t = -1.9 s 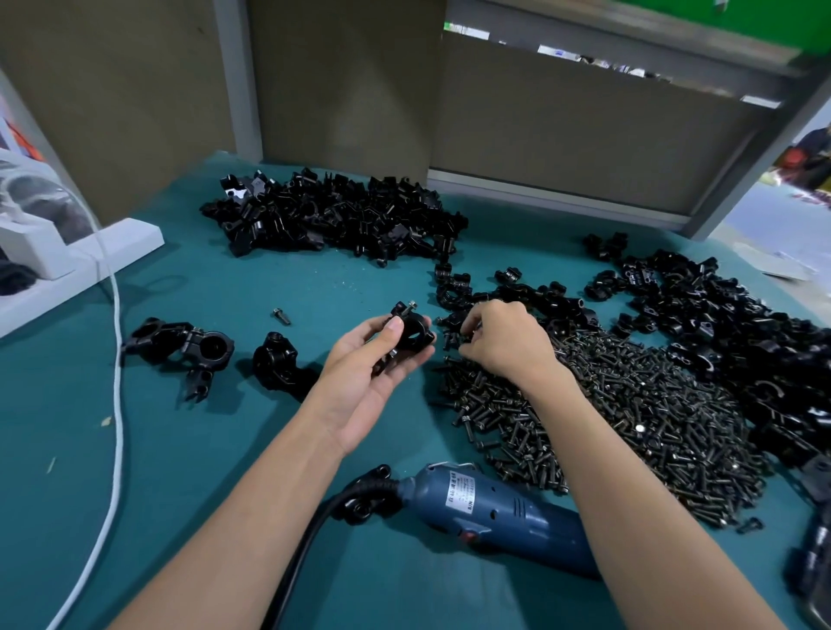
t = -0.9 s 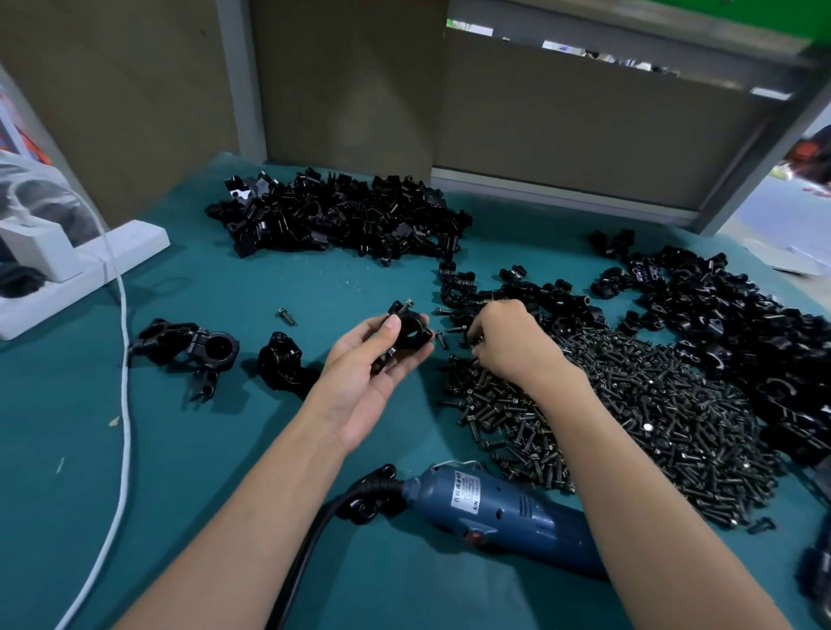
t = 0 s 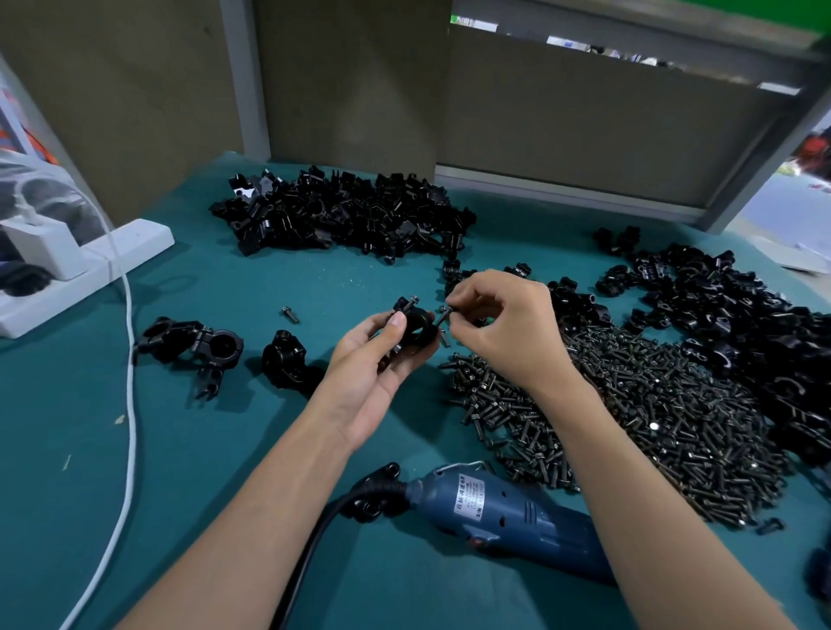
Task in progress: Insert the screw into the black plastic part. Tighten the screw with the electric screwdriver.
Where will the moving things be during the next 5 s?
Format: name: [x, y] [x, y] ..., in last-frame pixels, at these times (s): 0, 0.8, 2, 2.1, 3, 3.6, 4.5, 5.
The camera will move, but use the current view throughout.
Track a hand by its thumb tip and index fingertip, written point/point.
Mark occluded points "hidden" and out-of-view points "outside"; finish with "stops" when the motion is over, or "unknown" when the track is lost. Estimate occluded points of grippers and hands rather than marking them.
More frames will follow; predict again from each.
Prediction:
black plastic clamp: [414, 327] [404, 328] [395, 340] [392, 341] [407, 370] stops
dark metal screw: [441, 317] [432, 327] [423, 352] [422, 352] [435, 380] stops
blue electric screwdriver: [543, 529] [543, 529] [642, 318] [647, 306] [620, 306] [615, 311] [614, 315] [610, 316]
left hand: [400, 315]/[414, 313] [414, 326]/[411, 313] [422, 368]/[420, 322] [421, 370]/[419, 324] [430, 401]/[439, 351] [432, 405]/[435, 356] [435, 413]/[438, 363] [432, 408]/[432, 361]
right hand: [458, 315]/[454, 307] [513, 499]/[493, 419] unknown

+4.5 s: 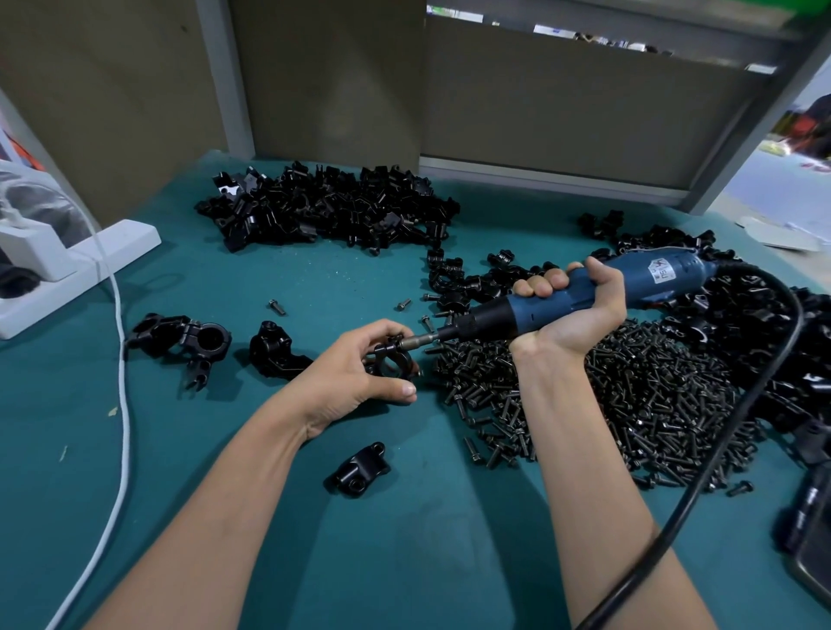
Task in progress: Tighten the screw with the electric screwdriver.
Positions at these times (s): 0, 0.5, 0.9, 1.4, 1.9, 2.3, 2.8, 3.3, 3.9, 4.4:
black plastic clamp: [391, 361] [389, 361] [391, 361] [389, 356] [381, 342] [385, 348] stops
dark metal screw: [418, 372] [416, 370] [419, 370] [416, 373] [408, 354] [414, 362] stops
blue electric screwdriver: [582, 292] [578, 294] [577, 297] [613, 284] [606, 294] [604, 293] stops
left hand: [418, 394]/[420, 347] [415, 390]/[414, 345] [416, 388]/[417, 345] [415, 394]/[417, 354] [409, 375]/[409, 334] [416, 387]/[416, 340] [413, 389]/[414, 343] [411, 388]/[415, 342] [415, 391]/[414, 343] [417, 390]/[416, 342]
right hand: [578, 261]/[567, 274] [574, 261]/[564, 276] [573, 265]/[562, 277] [622, 260]/[599, 244] [610, 268]/[594, 259] [609, 269]/[592, 264] [604, 271]/[588, 267] stops

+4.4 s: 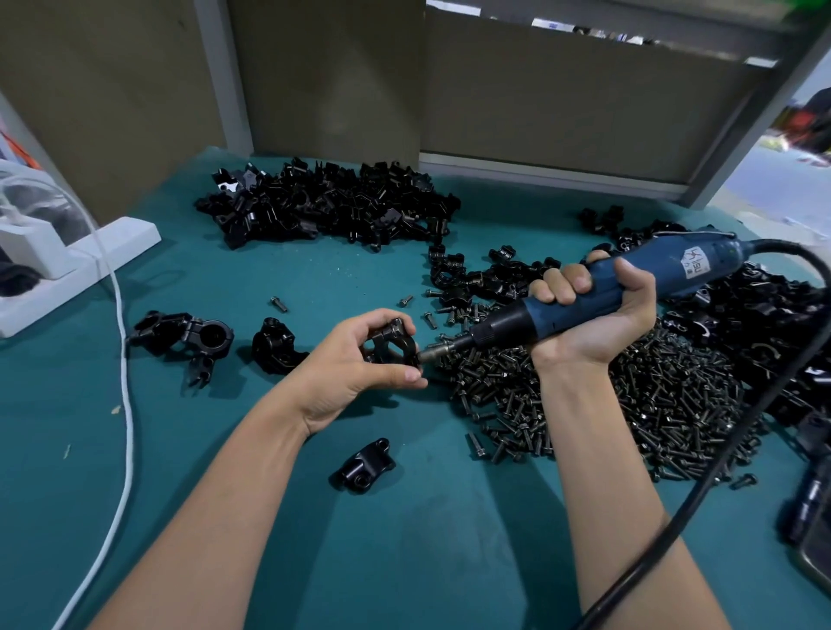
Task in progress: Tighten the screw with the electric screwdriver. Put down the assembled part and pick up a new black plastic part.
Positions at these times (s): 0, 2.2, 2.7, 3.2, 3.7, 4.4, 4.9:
black plastic clamp: [392, 346] hidden hidden hidden [316, 339] stops
blue electric screwdriver: [602, 287] hidden hidden [526, 509] stops
black plastic clamp body: hidden hidden hidden [394, 256] [390, 314] [414, 325] [414, 326]
left hand: [422, 385]/[419, 337] [354, 241]/[360, 203] [375, 239]/[365, 237] [401, 280]/[373, 274] [390, 316]/[408, 299] [419, 319]/[431, 304] [421, 318]/[433, 304]

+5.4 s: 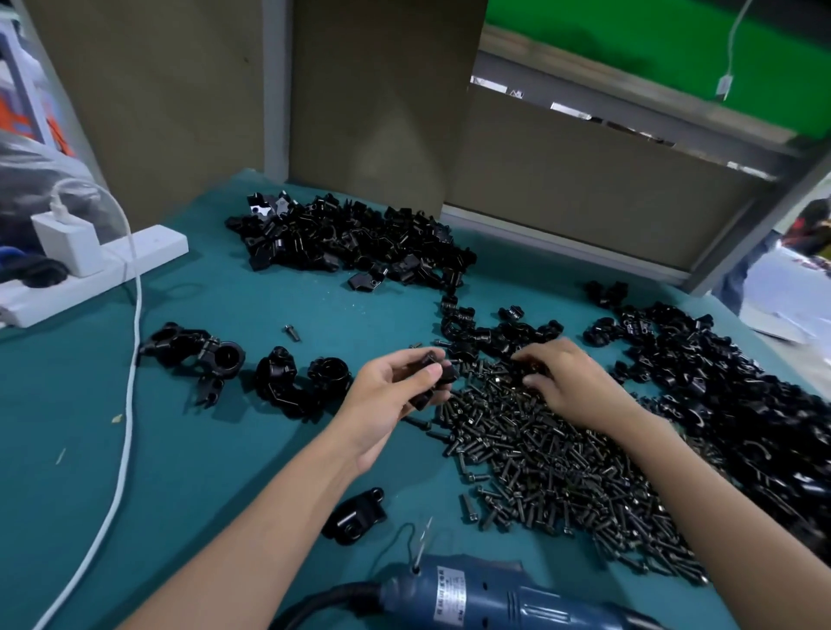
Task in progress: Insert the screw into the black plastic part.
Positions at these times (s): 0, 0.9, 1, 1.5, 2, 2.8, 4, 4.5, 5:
black plastic clamp body: [430, 378] [423, 373] [421, 372] [429, 377] [426, 377] [389, 353] [380, 350] stops
curved black plastic clamp cap: [530, 368] [444, 366] [442, 366] [449, 374] [445, 376] [410, 351] [400, 344] stops
dark metal screw: hidden hidden hidden hidden [470, 350] [400, 328] [391, 327] stops
left hand: [437, 372]/[445, 356] [428, 365]/[434, 353] [426, 360]/[434, 351] [432, 364]/[435, 366] [437, 366]/[436, 365] [393, 338]/[405, 341] [410, 360]/[397, 331] [403, 353]/[393, 319] [408, 356]/[398, 321]
right hand: [524, 378]/[510, 355] [434, 380]/[442, 338] [431, 379]/[438, 338] [586, 389]/[594, 392] [487, 354]/[482, 349] [475, 346]/[457, 331] [463, 379]/[448, 368] [447, 341]/[419, 320] [447, 324]/[437, 316]

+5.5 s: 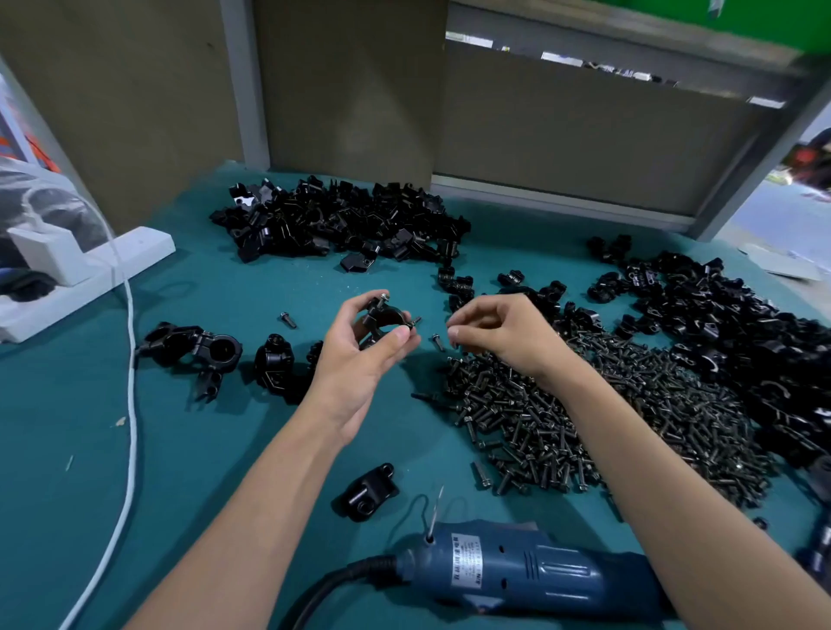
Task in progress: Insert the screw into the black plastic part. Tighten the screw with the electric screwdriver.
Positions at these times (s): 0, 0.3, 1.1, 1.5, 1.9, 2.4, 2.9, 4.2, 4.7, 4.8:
blue electric screwdriver: [544, 572] [544, 572] [544, 572] [544, 572] [544, 572] [544, 572] [544, 572] [550, 574] [822, 347] [787, 339]
black plastic clamp body: [375, 323] [371, 322] [378, 324] [378, 326] [380, 327] [380, 327] [403, 332] [379, 333] [386, 344] [388, 346]
curved black plastic clamp cap: [392, 316] [388, 314] [393, 317] [394, 318] [394, 319] [395, 321] [419, 327] [392, 326] [403, 339] [404, 341]
dark metal screw: [382, 301] [380, 299] [385, 301] [386, 303] [387, 304] [387, 304] [411, 310] [384, 313] [394, 327] [397, 329]
dark metal screw: hidden hidden hidden [521, 357] [512, 349] [511, 334] [440, 335] [416, 327] [428, 343] [431, 346]
left hand: [405, 332]/[393, 296] [403, 330]/[390, 295] [407, 335]/[395, 301] [409, 336]/[396, 302] [409, 337]/[395, 303] [410, 337]/[396, 303] [433, 347]/[423, 306] [409, 325]/[397, 312] [435, 355]/[418, 326] [436, 360]/[421, 328]
right hand: [449, 334]/[450, 329] [487, 330]/[462, 332] [524, 361]/[517, 353] [529, 363]/[511, 347] [518, 351]/[507, 347] [521, 341]/[506, 329] [455, 325]/[439, 330] outside/[481, 499] outside unknown

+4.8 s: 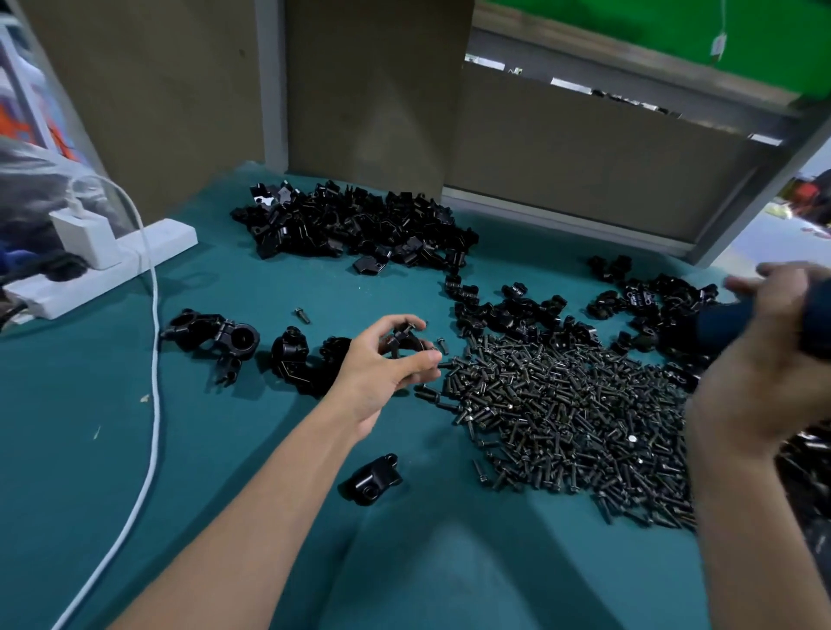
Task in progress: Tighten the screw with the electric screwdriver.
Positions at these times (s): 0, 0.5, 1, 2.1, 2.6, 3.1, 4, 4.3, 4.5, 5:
blue electric screwdriver: [767, 357] [641, 324] [624, 319] [615, 335] [610, 336] [605, 344] [669, 331] [641, 330] [632, 330] [623, 332]
black plastic clamp body: [397, 343] [414, 353] [426, 369] [423, 378] [422, 378] [419, 379] [403, 366] [410, 358] [413, 364] [413, 368]
curved black plastic clamp cap: [413, 339] [429, 351] [444, 370] [441, 378] [439, 378] [437, 379] [422, 363] [428, 359] [431, 365] [430, 370]
dark metal screw: [406, 327] [423, 337] [435, 354] [432, 365] [431, 365] [427, 366] [414, 350] [417, 342] [422, 348] [424, 353]
dark metal screw: [437, 345] [448, 361] [458, 386] hidden hidden hidden [441, 397] [443, 370] [443, 380] [440, 389]
left hand: [441, 359]/[429, 329] [449, 377]/[446, 341] [453, 402]/[458, 358] [447, 409]/[450, 373] [447, 409]/[449, 375] [442, 410]/[445, 376] [430, 403]/[433, 367] [437, 396]/[440, 353] [446, 402]/[447, 360] [440, 412]/[449, 370]

